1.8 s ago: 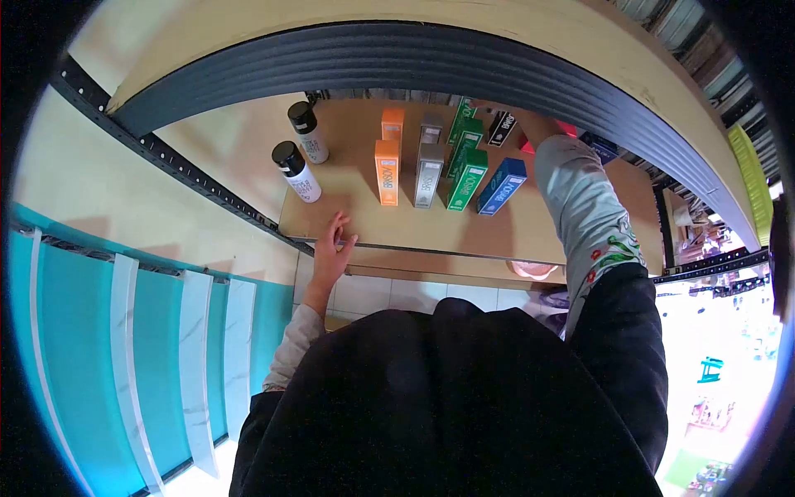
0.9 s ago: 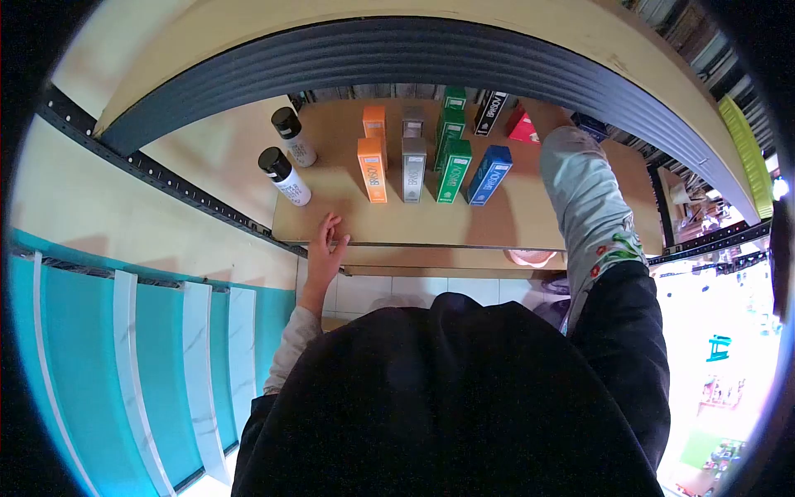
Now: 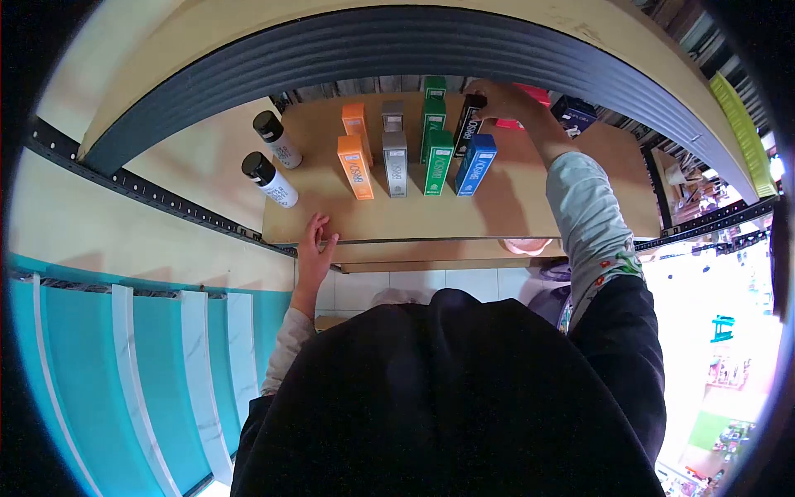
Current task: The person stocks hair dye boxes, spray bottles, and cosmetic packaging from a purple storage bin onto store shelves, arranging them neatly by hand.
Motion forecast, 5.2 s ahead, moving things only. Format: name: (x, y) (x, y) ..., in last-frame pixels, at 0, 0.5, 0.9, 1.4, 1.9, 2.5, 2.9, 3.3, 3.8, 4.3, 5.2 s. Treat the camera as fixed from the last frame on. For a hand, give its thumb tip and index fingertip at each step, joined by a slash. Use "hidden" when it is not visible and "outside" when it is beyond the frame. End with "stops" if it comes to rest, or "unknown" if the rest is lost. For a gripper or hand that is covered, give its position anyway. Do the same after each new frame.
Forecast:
red box with white emblem: hidden hidden hidden hidden (594, 354) (594, 354) (594, 354) (594, 354) (590, 355) (603, 353) (656, 246)
left hand: (335, 235)/(320, 213) (335, 237)/(321, 214) (335, 237)/(321, 214) (336, 237)/(321, 213) (336, 238)/(325, 213) (405, 251)/(398, 225) (534, 314)/(546, 296) (562, 339)/(572, 326) (557, 339)/(564, 326) (572, 341)/(577, 324) (652, 266)/(649, 236)
right hand: (479, 120)/(470, 95) (478, 126)/(466, 96) (479, 127)/(467, 99) (494, 196)/(497, 164) (467, 199)/(474, 171) (548, 248)/(552, 242) (587, 340)/(586, 339) (596, 365)/(589, 364) (594, 355)/(585, 361) (602, 355)/(597, 353) (643, 305)/(638, 295)

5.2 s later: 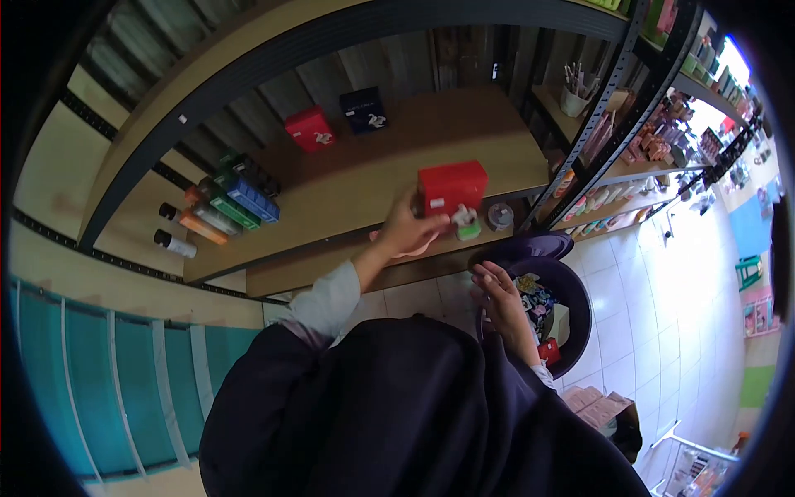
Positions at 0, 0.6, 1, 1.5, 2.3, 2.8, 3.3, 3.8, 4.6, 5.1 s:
red box with white emblem: (452, 193) (427, 99) (421, 95) stops
red box with white emblem: (549, 352) (549, 352) (549, 352) (549, 352) (554, 349) (551, 348) (550, 351) (549, 266) (477, 94) (470, 89)
left hand: (448, 221)/(435, 184) (427, 107)/(415, 95) (420, 104)/(411, 95) (421, 111)/(411, 101) (479, 275)/(486, 254) (470, 301)/(479, 280) (473, 310)/(480, 287) (522, 304)/(526, 262) (477, 114)/(459, 92) (468, 105)/(453, 89)
right hand: (487, 278)/(485, 265) (521, 290)/(520, 281) (516, 285)/(517, 278) (520, 285)/(521, 279) (538, 348)/(549, 364) (537, 344)/(552, 365) (541, 345)/(549, 369) (527, 285)/(561, 276) (520, 272)/(547, 266) (533, 285)/(553, 286)

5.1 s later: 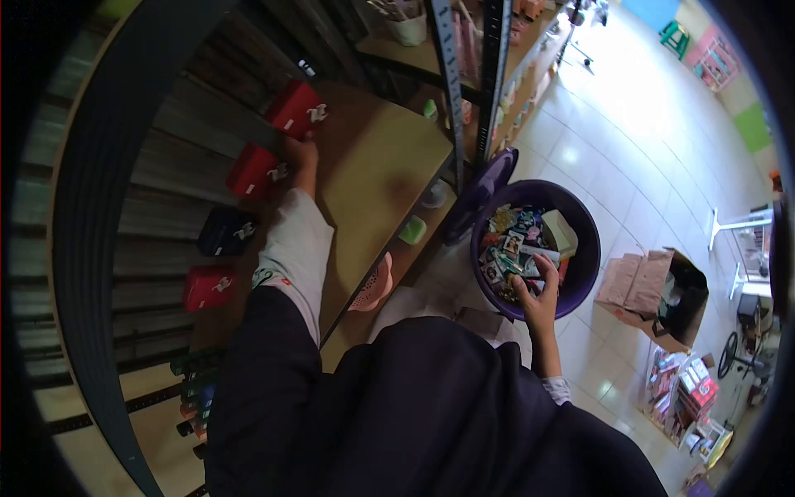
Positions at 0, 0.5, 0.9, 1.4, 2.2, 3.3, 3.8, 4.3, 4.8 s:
yellow and white display carton: (560, 232) (560, 232) (560, 232) (560, 232) (560, 232) (548, 225) (419, 347) (378, 415) (389, 415)
left hand: (309, 130)/(282, 127) (334, 136)/(317, 130) (472, 289)/(462, 261) (493, 315)/(490, 291) (497, 320)/(491, 298) (508, 311)/(478, 289) (417, 376)/(392, 348) (379, 440)/(355, 403) (392, 416)/(385, 399)
right hand: (514, 279)/(535, 257) (541, 280)/(543, 282) (576, 277)/(576, 273) (559, 275)/(558, 269) (557, 283)/(556, 276) (563, 267)/(560, 263) (472, 386)/(461, 384) (412, 421)/(406, 398) (431, 425)/(418, 408)

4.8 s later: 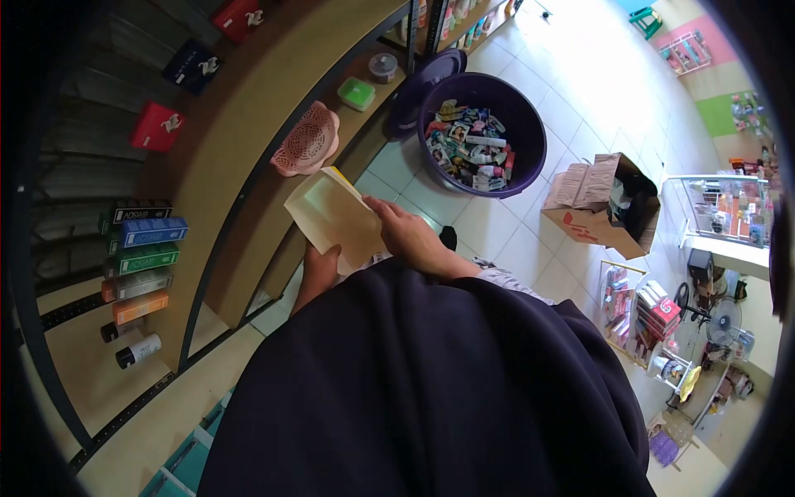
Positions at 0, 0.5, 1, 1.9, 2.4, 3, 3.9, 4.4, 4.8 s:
yellow and white display carton: (335, 220) (381, 173) (215, 235) hidden hidden hidden hidden hidden hidden
left hand: (337, 243)/(329, 224) (383, 202)/(349, 180) (318, 316)/(218, 333) unknown
right hand: (387, 229)/(370, 200) (437, 185)/(425, 153) (319, 276)/(252, 195) (221, 353)/(179, 325) (211, 359)/(172, 335) (218, 345)/(181, 320) (415, 222)/(411, 198) (497, 173)/(501, 170) (476, 168)/(479, 162)

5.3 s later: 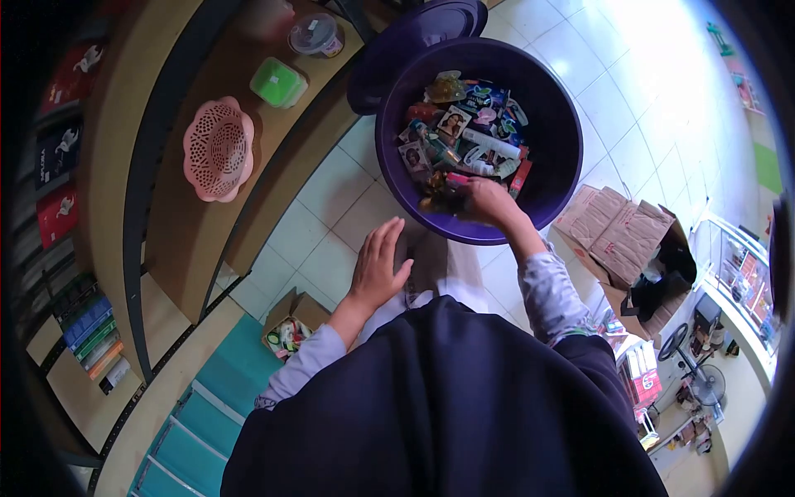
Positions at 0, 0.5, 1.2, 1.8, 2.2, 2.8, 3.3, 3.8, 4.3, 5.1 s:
black spray bottle with clear cap: (445, 194) (378, 255) (325, 304) (196, 431) (169, 449) (189, 439) (185, 436) (185, 437) (188, 435) (165, 428)
teal spray bottle with clear cap: (445, 154) (445, 137) (449, 148) (231, 496) (142, 453) (113, 394) (110, 387) (109, 385) (109, 388) (114, 445)
left hand: (409, 261)/(400, 221) (379, 277)/(366, 262) (338, 329)/(320, 316) (230, 452)/(210, 427) (166, 447)/(165, 439) (187, 435)/(189, 431) (184, 432)/(185, 429) (183, 433)/(184, 430) (188, 432)/(188, 430) (171, 429)/(167, 426)
right hand: (463, 215)/(462, 198) (441, 138)/(443, 120) (456, 161)/(454, 163) (215, 467)/(222, 440) (167, 443)/(148, 426) (126, 379)/(116, 368) (126, 366)/(114, 357) (127, 360)/(113, 351) (126, 359)/(113, 349) (141, 410)/(127, 401)

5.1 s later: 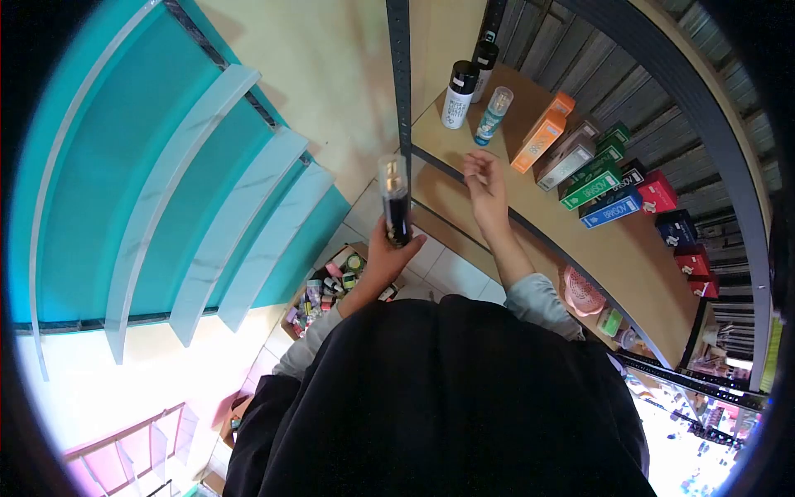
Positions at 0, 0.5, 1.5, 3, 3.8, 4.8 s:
black spray bottle with clear cap: (396, 201) (477, 170) (523, 59) (511, 103) (510, 107) (518, 125)
left hand: (422, 238)/(408, 216) (455, 218)/(451, 188) (455, 186)/(435, 149) (391, 238)/(375, 214) (399, 247)/(383, 220) (471, 154)/(464, 132)
right hand: (458, 177)/(473, 150) (495, 163)/(495, 111) (536, 57)/(541, 40) (499, 90)/(509, 84) (514, 95)/(510, 81) (529, 121)/(527, 95)

